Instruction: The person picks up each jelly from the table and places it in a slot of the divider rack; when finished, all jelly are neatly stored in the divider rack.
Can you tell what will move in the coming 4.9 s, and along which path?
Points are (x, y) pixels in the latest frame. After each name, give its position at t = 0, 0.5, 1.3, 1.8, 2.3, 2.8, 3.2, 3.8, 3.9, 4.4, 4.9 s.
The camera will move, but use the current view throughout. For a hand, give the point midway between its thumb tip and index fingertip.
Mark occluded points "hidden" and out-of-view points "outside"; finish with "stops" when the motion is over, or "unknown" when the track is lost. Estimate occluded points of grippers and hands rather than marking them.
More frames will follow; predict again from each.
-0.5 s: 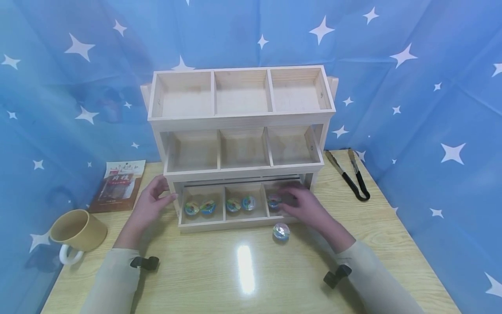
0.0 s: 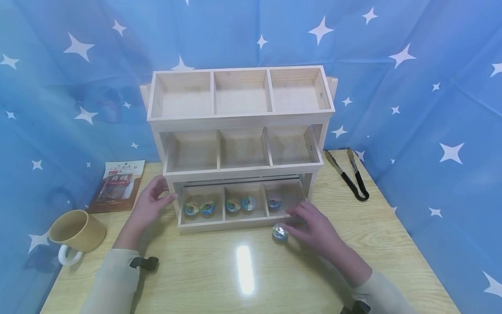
small jelly cup with colorful lid: (280, 232) (280, 232) (281, 232) (283, 232) (288, 213) (290, 199) (291, 198) (288, 200) stops
right hand: (291, 222) (289, 233) (285, 234) (288, 236) (297, 218) (297, 203) (298, 200) (298, 204) (297, 204) (295, 203) (294, 200)

